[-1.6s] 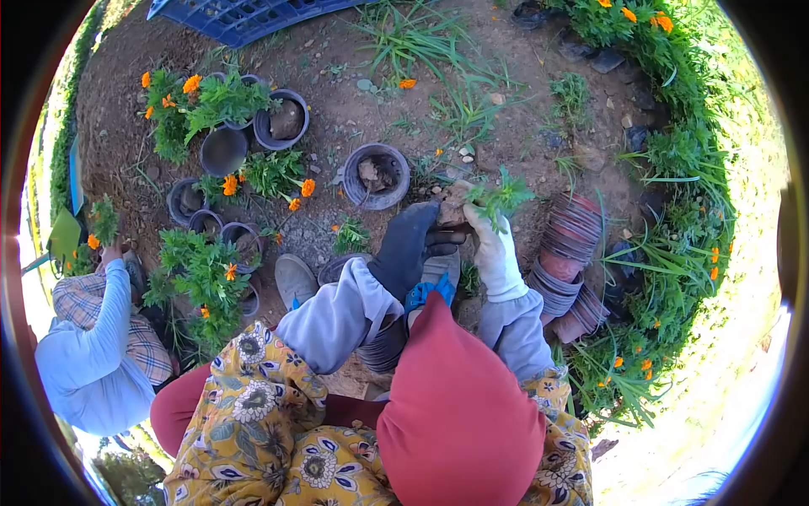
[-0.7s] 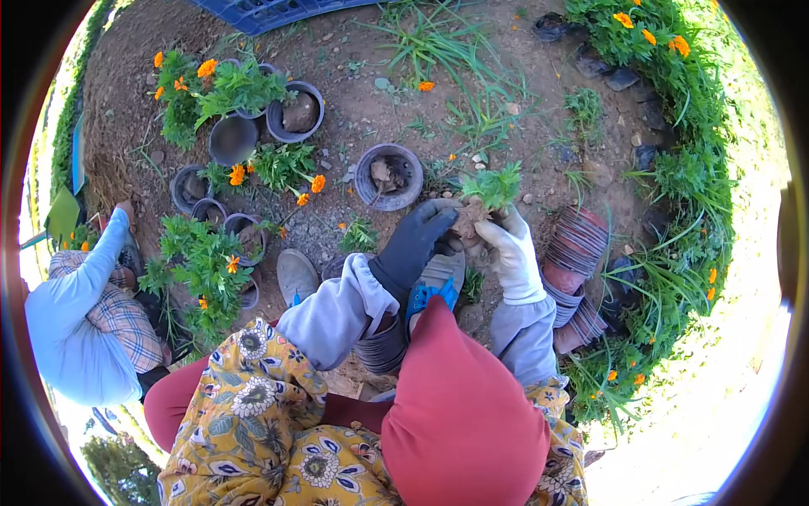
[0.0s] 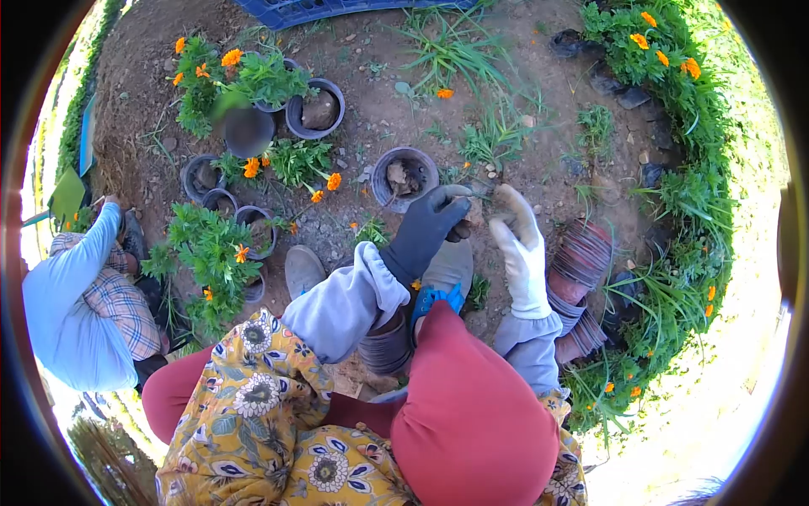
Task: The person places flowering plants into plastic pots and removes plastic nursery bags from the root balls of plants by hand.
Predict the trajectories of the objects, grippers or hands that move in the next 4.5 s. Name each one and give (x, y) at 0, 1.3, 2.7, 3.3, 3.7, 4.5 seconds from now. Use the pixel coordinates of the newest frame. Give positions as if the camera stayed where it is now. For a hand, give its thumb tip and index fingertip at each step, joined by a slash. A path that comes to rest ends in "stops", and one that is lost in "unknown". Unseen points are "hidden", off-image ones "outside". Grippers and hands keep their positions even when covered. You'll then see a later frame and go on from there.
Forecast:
small green seedling with root ball: (483, 183) (436, 179) (418, 138) (426, 153) (410, 166) (407, 165)
left hand: (464, 202)/(469, 198) (391, 176)/(390, 165) (408, 168)/(393, 155) (400, 173)/(411, 158) (388, 190)/(397, 166) (401, 189)/(402, 169)
right hand: (502, 221)/(514, 192) (452, 215)/(443, 180) (421, 174)/(432, 160) (424, 173)/(428, 158) (420, 177)/(416, 157) (421, 188)/(421, 162)

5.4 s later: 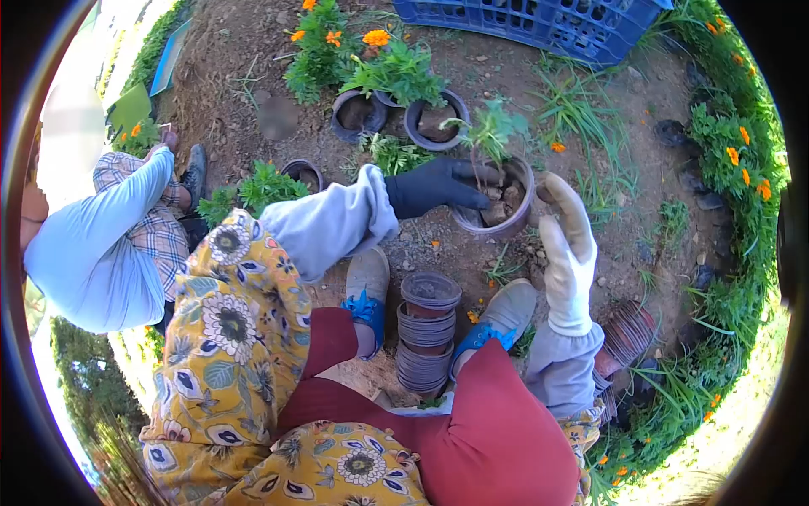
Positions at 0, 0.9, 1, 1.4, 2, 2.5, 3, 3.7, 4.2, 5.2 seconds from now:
small green seedling with root ball: (488, 145) (251, 125) (255, 127) (251, 127) (251, 127) (251, 127) (251, 127) (251, 127) hidden hidden
purple-grey plastic pot: (496, 197) (283, 141) (283, 144) (275, 144) stops
marigold plant with two orange blooms: (397, 154) (397, 154) (397, 154) (397, 154) (325, 92) (300, 108) (292, 77) (278, 87) stops
grey plastic pot: (359, 115) (359, 115) (359, 115) (359, 115) (323, 130) (305, 138) (314, 107) hidden hidden (300, 116)
grey plastic pot with soil ball: (436, 120) (436, 120) (436, 120) (436, 120) (436, 120) (436, 120) (436, 120) (420, 130) (336, 151) (360, 145)
marigold plant with one orange bloom: (398, 71) (398, 71) (398, 71) (398, 71) (398, 71) (398, 71) (398, 71) (397, 84) (347, 116) (417, 165)
left hand: (477, 204)/(496, 179) (280, 147)/(284, 140) (281, 149)/(285, 143) (257, 132)/(252, 119) (318, 120)/(327, 117) (311, 122)/(318, 119) (336, 123)/(334, 120) (395, 115)/(391, 101) (326, 124)/(327, 119) (360, 301)/(372, 286)
right hand: (542, 225)/(549, 187) (556, 281)/(554, 270) (554, 277)/(553, 267) (547, 283)/(544, 273) (550, 287)/(547, 277) (548, 281)/(544, 272) (549, 282)/(546, 273) (550, 282)/(546, 273) (549, 283)/(546, 274) (535, 313)/(532, 302)

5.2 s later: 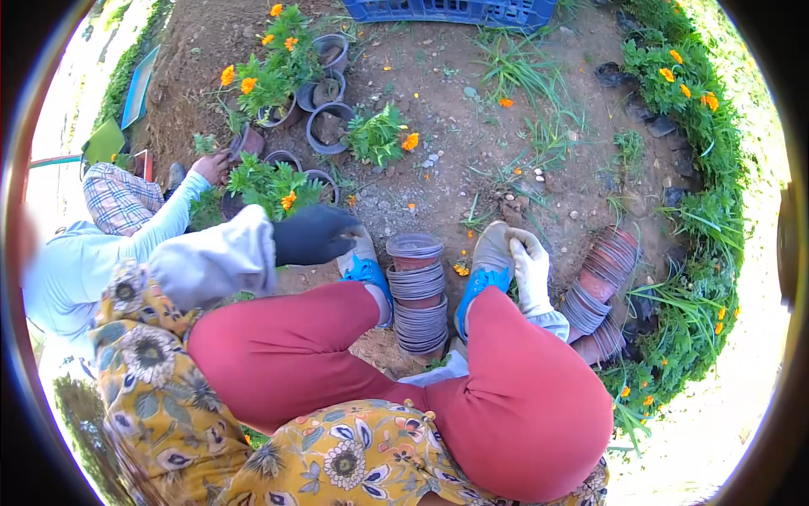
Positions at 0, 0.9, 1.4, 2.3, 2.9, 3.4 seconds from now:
left hand: (350, 246)/(359, 234) (472, 260)/(466, 257) (481, 261)/(474, 259) (466, 253)/(465, 251) (433, 146)/(429, 153) (408, 154)/(403, 159)
right hand: (515, 242)/(510, 234) (520, 258)/(516, 251) (495, 262)/(492, 249) (553, 295)/(554, 283) (587, 373)/(600, 373) (592, 376)/(597, 386)

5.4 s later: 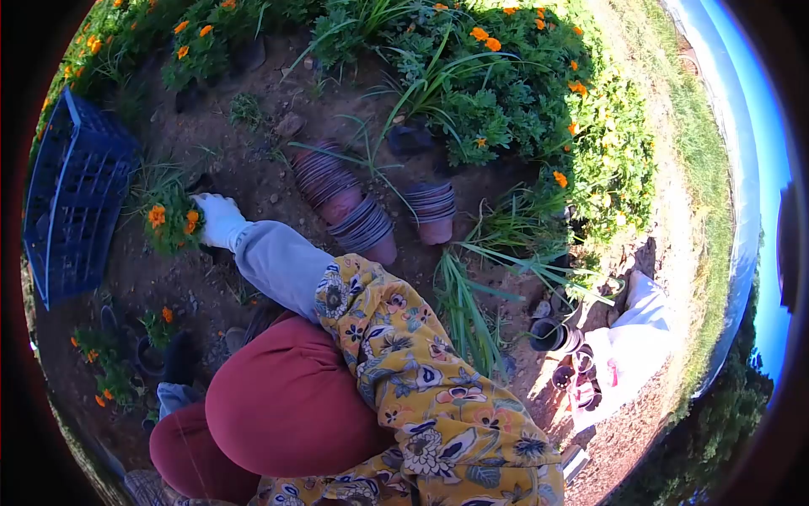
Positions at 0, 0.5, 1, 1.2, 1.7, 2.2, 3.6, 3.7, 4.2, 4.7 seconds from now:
bagged marigolds with orange blooms: (174, 221) (192, 228) stops
bagged marigold bunch with one large bloom: (551, 192) (551, 192) (536, 181) (492, 170) (449, 98) (491, 128) (209, 134) stops
right hand: (190, 226)/(192, 202) (494, 169)/(497, 172) (515, 186)/(523, 178) (475, 181)/(485, 167) (431, 109)/(458, 104) (468, 149)/(471, 136) (389, 103)/(394, 101) (404, 102)/(414, 100) (447, 63)/(468, 56) (452, 55)/(466, 47)

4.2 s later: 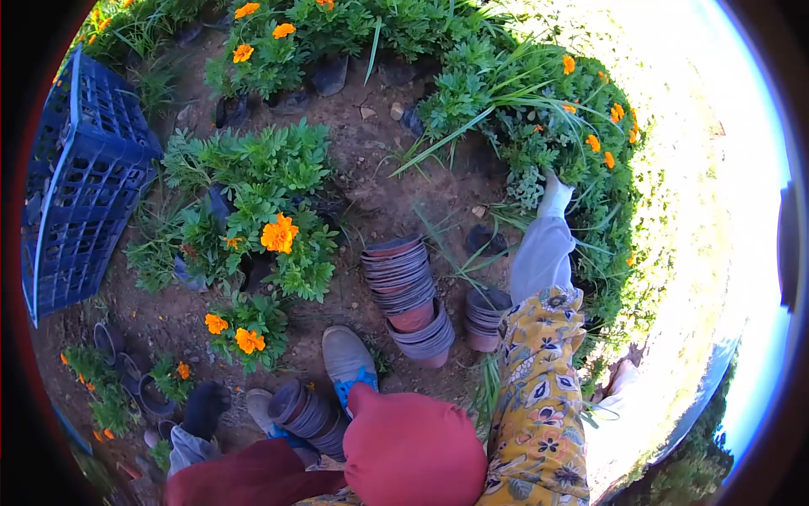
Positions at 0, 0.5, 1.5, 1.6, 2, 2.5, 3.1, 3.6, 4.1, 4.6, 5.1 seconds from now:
bagged marigold with two large blooms: (590, 158) (578, 141) (598, 201) (592, 186) (105, 176) (149, 173) stops
bagged marigold bunch with several blooms: (259, 53) (259, 53) (259, 53) (259, 53) (259, 53) (259, 53) (264, 39) (263, 20) (231, 52) (314, 11) (74, 211)
left hand: (208, 384)/(218, 386) (207, 382)/(214, 386) (206, 381)/(216, 383) (208, 380)/(219, 382) (187, 368)/(196, 367) (192, 371)/(200, 370) (189, 370)/(198, 369) (188, 375)/(199, 376) (190, 377)/(202, 378) (195, 383)/(206, 382) (134, 371)/(145, 362)
right hand: (547, 166)/(566, 161) (554, 158)/(567, 150) (569, 229)/(564, 189) (549, 213)/(550, 163) (95, 223)/(98, 192) (294, 87)/(317, 55) (262, 84)/(293, 32) (245, 63)/(287, 8) (234, 63)/(244, 34) (303, 46)/(293, 25) (83, 287)/(43, 276)

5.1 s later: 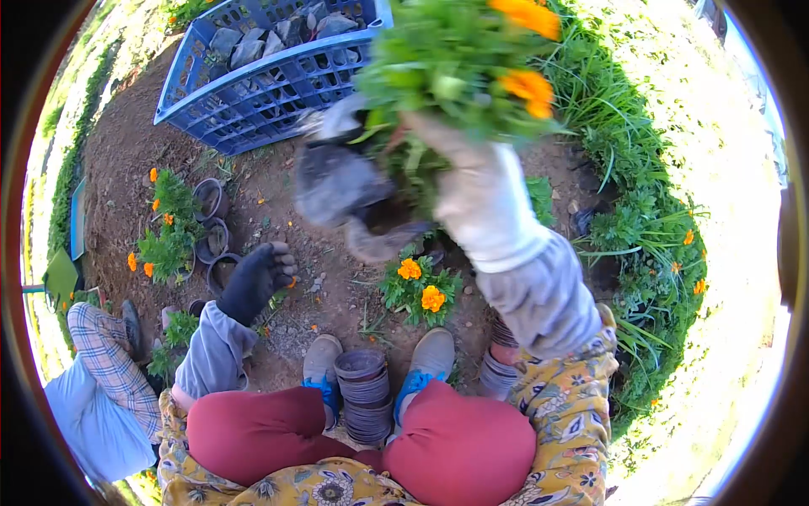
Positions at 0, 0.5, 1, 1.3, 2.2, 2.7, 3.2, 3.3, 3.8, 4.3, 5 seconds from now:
bagged marigold bunch with several blooms: (430, 101) (291, 221) stops
bagged leafy green plant bunch: (616, 231) (616, 231) (621, 213) (586, 198) (598, 132) (608, 165) (607, 275) (591, 315) (466, 346) (411, 369) (411, 369)
right hand: (431, 162)/(404, 111) (405, 168)/(401, 144) (590, 209)/(603, 213) (583, 212)/(601, 211) (573, 143)/(599, 141) (589, 159)/(605, 157) (578, 308)/(582, 282) (568, 339)/(569, 312) (485, 358)/(473, 335) (502, 344)/(499, 319) (448, 289)/(446, 271)

